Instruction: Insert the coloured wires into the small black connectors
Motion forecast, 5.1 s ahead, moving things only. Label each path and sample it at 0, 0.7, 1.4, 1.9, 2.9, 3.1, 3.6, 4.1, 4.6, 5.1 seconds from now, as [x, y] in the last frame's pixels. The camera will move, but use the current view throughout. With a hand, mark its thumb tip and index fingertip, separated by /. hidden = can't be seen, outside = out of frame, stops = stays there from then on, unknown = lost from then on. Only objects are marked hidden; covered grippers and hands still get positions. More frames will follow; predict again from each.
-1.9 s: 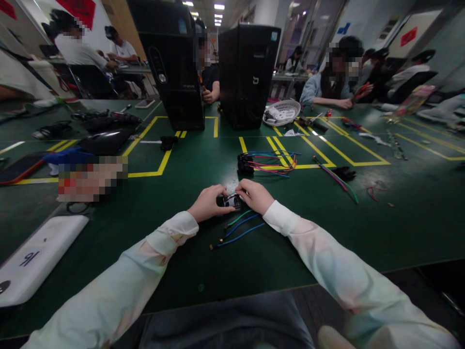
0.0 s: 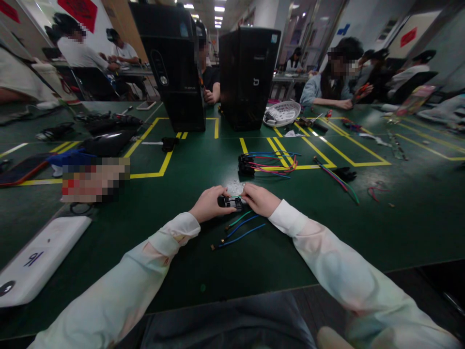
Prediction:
small black connector: [230, 203] [230, 203] [230, 203] [230, 202] [228, 201] [227, 199] [227, 199] [180, 167] [179, 163] [178, 162]
single green wire: [238, 197] [238, 196] [238, 195] [237, 195] [236, 205] [228, 228] hidden hidden hidden hidden
bunch of blue, green and black wires: [240, 228] [240, 228] [240, 228] [240, 228] [240, 228] [240, 228] [233, 234] [231, 227] [233, 220] [235, 212]
left hand: [235, 210]/[229, 199] [235, 210]/[228, 199] [235, 210]/[229, 199] [235, 210]/[229, 199] [234, 209]/[229, 197] [232, 206]/[228, 196] [232, 206]/[230, 195] [183, 169]/[176, 161] [181, 163]/[172, 154] [172, 166]/[172, 153]
right hand: [244, 197]/[244, 200] [244, 196]/[243, 198] [245, 196]/[245, 198] [244, 194]/[242, 196] [241, 206]/[240, 206] [236, 227]/[234, 227] [235, 244]/[228, 223] [232, 234]/[229, 221] [238, 227]/[233, 214] [243, 217]/[242, 211]

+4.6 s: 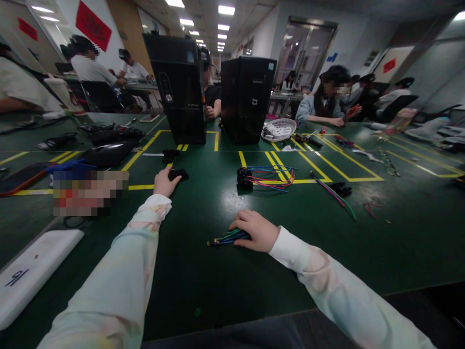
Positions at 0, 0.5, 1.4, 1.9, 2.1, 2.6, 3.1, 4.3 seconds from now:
bunch of blue, green and black wires: [231, 237] [233, 227] [240, 211] [222, 194] [202, 180] [187, 176] [185, 177] [181, 183]
black connector with red and blue wires: [246, 185] [246, 185] [246, 185] [246, 185] [246, 185] [246, 185] [246, 185] [241, 197]
left hand: [180, 176]/[172, 166] [172, 178]/[172, 165] [256, 231]/[255, 218] [230, 212]/[234, 203] [206, 192]/[211, 185] [191, 187]/[194, 180] [185, 187]/[190, 182] [243, 202]/[238, 190]
right hand: [236, 244]/[231, 229] [241, 232]/[240, 226] [248, 205]/[245, 202] [246, 207]/[244, 202] [244, 210]/[242, 207] [244, 213]/[241, 212] [244, 213]/[241, 213] [240, 228]/[234, 230]

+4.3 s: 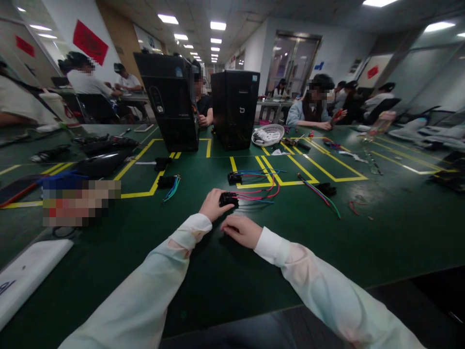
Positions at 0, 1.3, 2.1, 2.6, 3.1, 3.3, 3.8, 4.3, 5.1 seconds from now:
black connector with red and blue wires: [230, 201] [210, 224] [209, 228] stops
left hand: [232, 205]/[227, 194] [217, 230]/[208, 221] [217, 235]/[208, 227] stops

